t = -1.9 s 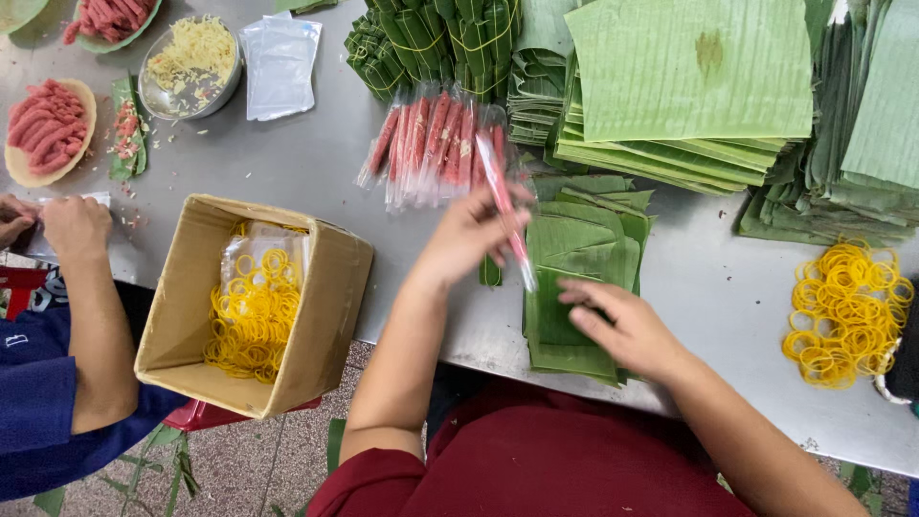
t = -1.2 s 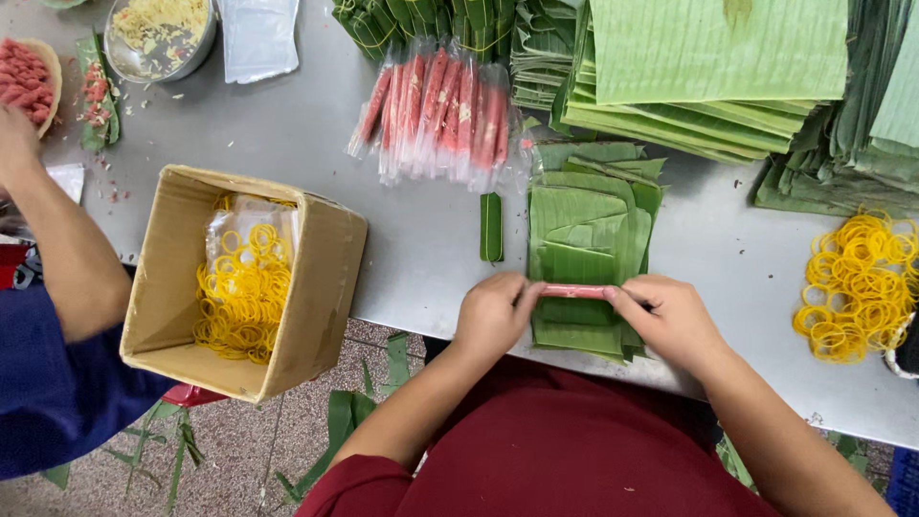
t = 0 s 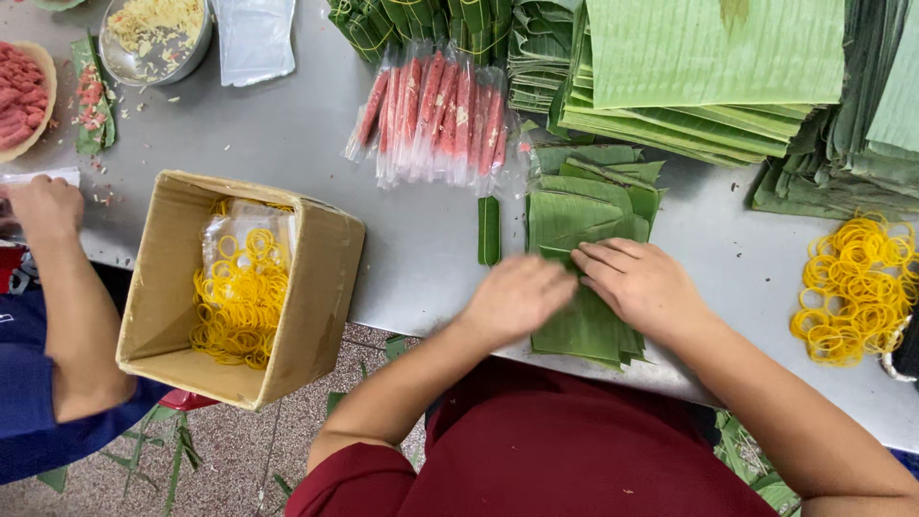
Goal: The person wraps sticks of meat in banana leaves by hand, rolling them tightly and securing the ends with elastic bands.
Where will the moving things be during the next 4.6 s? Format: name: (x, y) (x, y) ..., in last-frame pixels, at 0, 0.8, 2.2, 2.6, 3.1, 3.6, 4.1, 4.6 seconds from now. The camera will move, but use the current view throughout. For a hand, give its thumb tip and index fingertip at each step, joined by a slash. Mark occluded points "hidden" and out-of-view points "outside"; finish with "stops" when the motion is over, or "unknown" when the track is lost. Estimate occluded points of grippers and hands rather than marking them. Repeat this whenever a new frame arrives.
banana leaf wrapper: (577, 244) (574, 286) (572, 257) (570, 277) (603, 305) (604, 342) (614, 337) (664, 335)
left hand: (558, 304)/(568, 282) (569, 294)/(568, 276) (578, 273)/(573, 228) (581, 287)/(586, 253) (581, 353)/(592, 240) (589, 338)/(621, 275) (607, 335)/(624, 302) (631, 374)/(672, 281)
right hand: (587, 279)/(577, 253) (580, 315)/(582, 293) (612, 264)/(614, 218) (592, 317)/(595, 265) (600, 343)/(614, 255) (587, 348)/(580, 313) (602, 351)/(595, 316) (679, 293)/(662, 287)

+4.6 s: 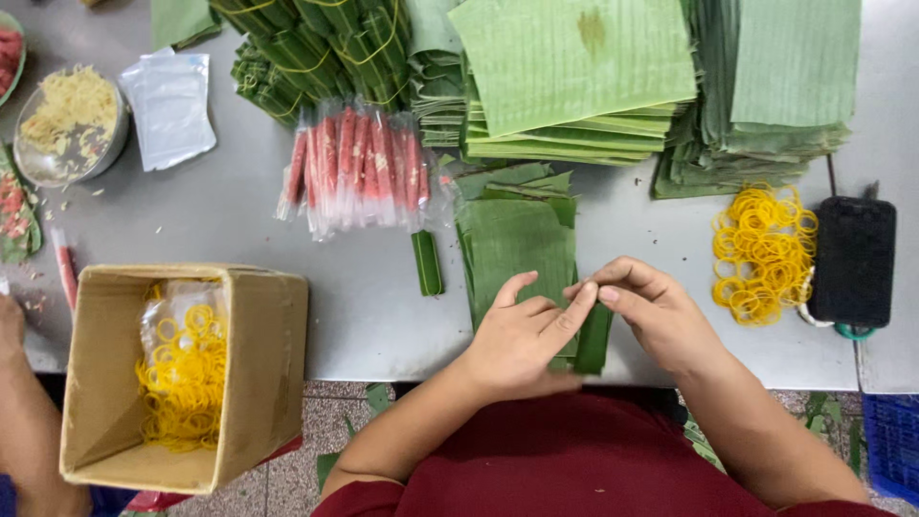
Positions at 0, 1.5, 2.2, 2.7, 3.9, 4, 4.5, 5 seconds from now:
banana leaf wrapper: (593, 336) (454, 277) (425, 391) (455, 259) (493, 335) (511, 318) (491, 303) (439, 285)
yellow rubber band: hidden hidden hidden (658, 228) (530, 271) (513, 263) (487, 310) (490, 304)
left hand: (579, 376)/(592, 284) (477, 310)/(437, 235) (428, 429)/(425, 333) (479, 296)/(439, 223) (497, 401)/(505, 275) (520, 363)/(488, 272) (492, 358)/(492, 246) (479, 316)/(395, 244)
right hand: (607, 291)/(593, 288) (642, 387)/(644, 399) (609, 277)/(603, 266) (670, 236)/(669, 225) (546, 249)/(536, 259) (531, 263)/(521, 274) (509, 366)/(514, 363) (580, 326)/(541, 330)

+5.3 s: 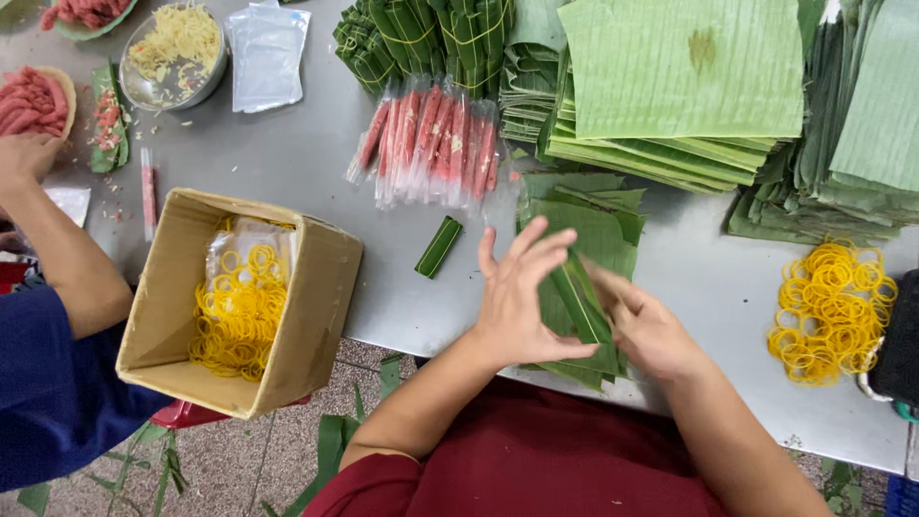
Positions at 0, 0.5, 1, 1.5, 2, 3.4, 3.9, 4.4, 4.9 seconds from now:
banana leaf wrapper: (577, 299) (572, 336) (457, 268) (452, 266) (429, 273) stops
banded banana leaf roll: (438, 247) (438, 247) (435, 244) (433, 249) (410, 260) stops
yellow rubber band: (579, 302) (591, 342) hidden hidden hidden hidden hidden hidden hidden
large banana leaf sheet: (685, 68) (685, 68) (685, 68) (719, 22) (602, 128) (585, 226) (365, 209) (607, 277) (492, 224)
left hand: (598, 347)/(560, 252) (574, 403)/(595, 281) (451, 315)/(460, 255) (454, 283)/(445, 238) (525, 293)/(506, 235) (507, 260)/(543, 245) (460, 235)/(477, 226) (595, 317)/(604, 305) (497, 222)/(524, 216)
right hand: (602, 307)/(583, 270) (606, 315)/(576, 292) (615, 163)/(628, 129) (710, 63)/(718, 60) (741, 152)/(720, 110) (646, 291)/(637, 298) (711, 278)/(691, 271) (630, 300)/(636, 282) (700, 295)/(682, 288)

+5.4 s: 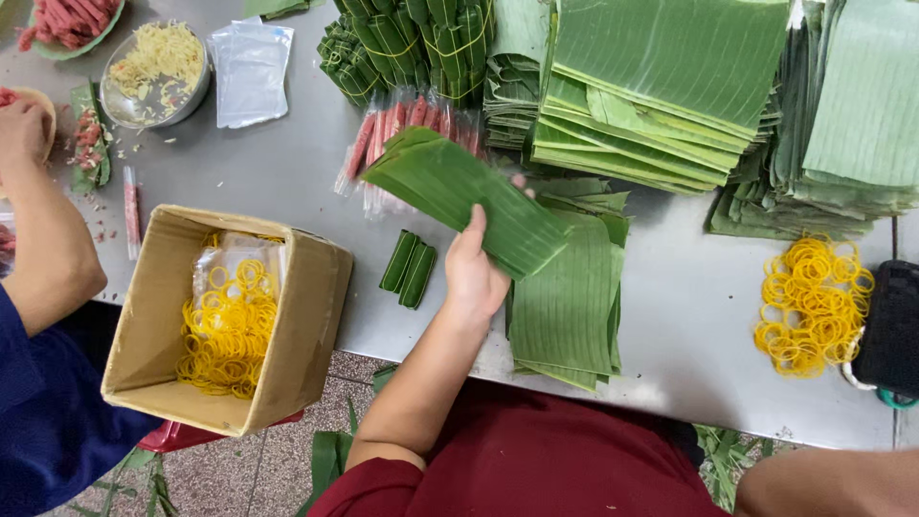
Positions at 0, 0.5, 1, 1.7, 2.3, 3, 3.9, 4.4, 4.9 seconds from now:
large banana leaf sheet: (467, 201) (594, 333) (583, 343) (560, 274) (563, 271) (563, 271) (563, 271) (569, 276) (569, 265)
plastic-wrapped meat stick: hidden hidden hidden hidden (502, 283) (543, 288) (570, 290) hidden hidden
left hand: (479, 204)/(501, 180) (574, 301)/(599, 299) (588, 350)/(582, 345) (484, 234)/(484, 232) (508, 278)/(487, 272) (541, 275)/(548, 268) (540, 288)/(525, 298) (560, 289)/(559, 277) (559, 274)/(557, 261)
right hand: (780, 292)/(780, 295) (627, 359)/(608, 332) (582, 308)/(607, 311) (546, 331)/(542, 300) (551, 319)/(543, 300) (576, 306)/(571, 285) (599, 292)/(614, 289) (576, 293)/(574, 277) (582, 278)/(578, 259)

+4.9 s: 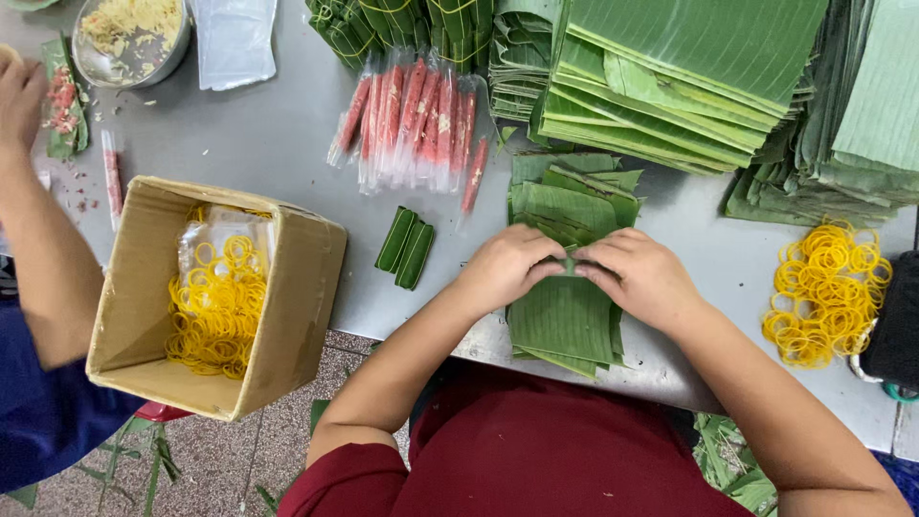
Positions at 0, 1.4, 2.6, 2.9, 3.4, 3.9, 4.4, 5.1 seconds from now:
large banana leaf sheet: (570, 263) (561, 267) (556, 293) hidden hidden hidden hidden hidden
banana leaf wrapper: (563, 310) (563, 310) (563, 271) (562, 293) (563, 291) (561, 257) (553, 288) (549, 317)
left hand: (559, 271)/(557, 257) (427, 368)/(447, 305) (545, 353)/(550, 339) (554, 300)/(553, 282) (555, 294)/(548, 277) (555, 269)/(552, 244) (564, 289)/(560, 253) (571, 314)/(569, 271)
right hand: (583, 276)/(579, 256) (570, 294)/(568, 270) (573, 310)/(564, 281) (578, 302)/(575, 283) (570, 299)/(570, 277) (576, 273)/(571, 250) (592, 294)/(595, 244) (557, 358)/(543, 308)

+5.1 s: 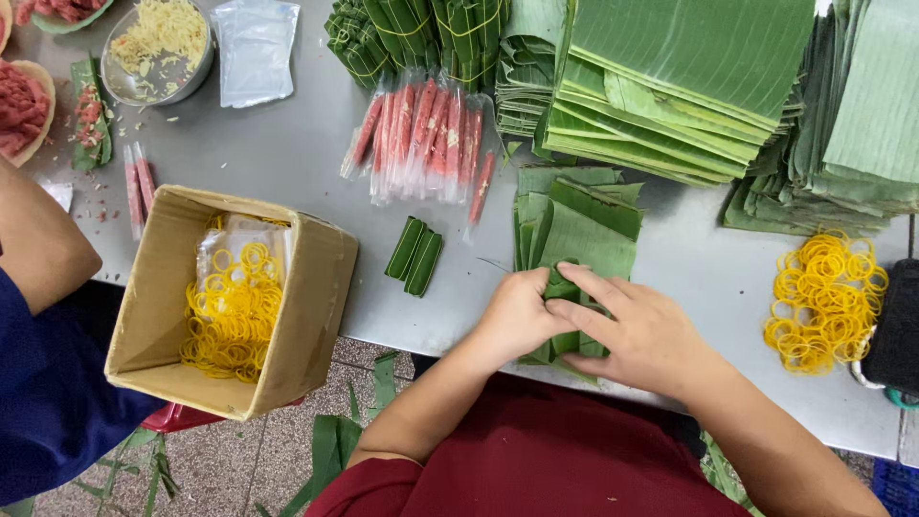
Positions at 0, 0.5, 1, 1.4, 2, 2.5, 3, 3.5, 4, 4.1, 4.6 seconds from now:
banana leaf wrapper: (566, 309) (587, 307) (612, 330) (605, 304) (651, 337) (644, 316) (600, 291) (579, 269) (556, 273) (578, 303) (594, 306)
yellow rubber band: hidden hidden hidden hidden hidden (855, 303) (600, 326) (587, 312) (596, 296) (612, 296) (600, 307)
left hand: (581, 314)/(578, 272) (586, 352)/(585, 256) (573, 322)/(618, 309) (593, 362)/(596, 265) (631, 375)/(657, 293) (633, 360)/(629, 261) (583, 337)/(610, 256) (587, 319)/(557, 220) (580, 315)/(521, 225) (603, 339)/(554, 262) (599, 364)/(598, 249)
right hand: (568, 357)/(555, 306) (597, 334)/(588, 284) (595, 328)/(590, 310) (630, 311)/(624, 275) (672, 302)/(643, 295) (848, 291)/(853, 295) (636, 291)/(625, 292) (603, 350)/(606, 347) (713, 314)/(647, 308) (657, 296)/(619, 262) (607, 338)/(591, 290)

